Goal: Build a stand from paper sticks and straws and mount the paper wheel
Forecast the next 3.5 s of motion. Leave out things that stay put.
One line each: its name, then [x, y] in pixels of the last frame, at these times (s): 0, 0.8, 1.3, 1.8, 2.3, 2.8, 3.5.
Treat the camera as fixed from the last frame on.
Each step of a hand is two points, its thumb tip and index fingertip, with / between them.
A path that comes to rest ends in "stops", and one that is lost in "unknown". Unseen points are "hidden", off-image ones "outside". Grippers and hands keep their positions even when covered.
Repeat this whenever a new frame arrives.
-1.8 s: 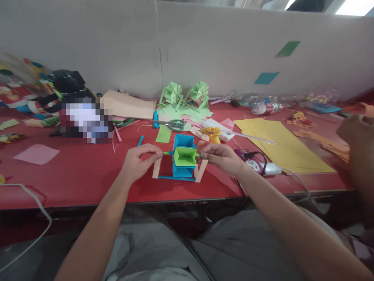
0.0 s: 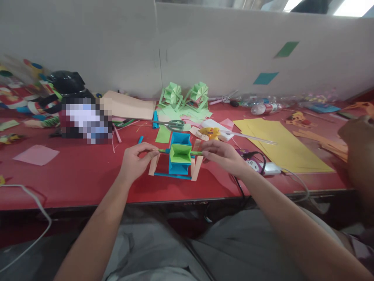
left hand: [158, 150]/[157, 152] [156, 149]/[156, 152] [155, 149]/[155, 152] [156, 149]/[156, 151] [158, 151]/[158, 151] [159, 153]/[159, 151] [165, 153]/[164, 155]
right hand: [203, 151]/[202, 149] [193, 159]/[192, 150] [192, 156]/[191, 155] [193, 154]/[193, 157] [195, 152]/[194, 156] stops

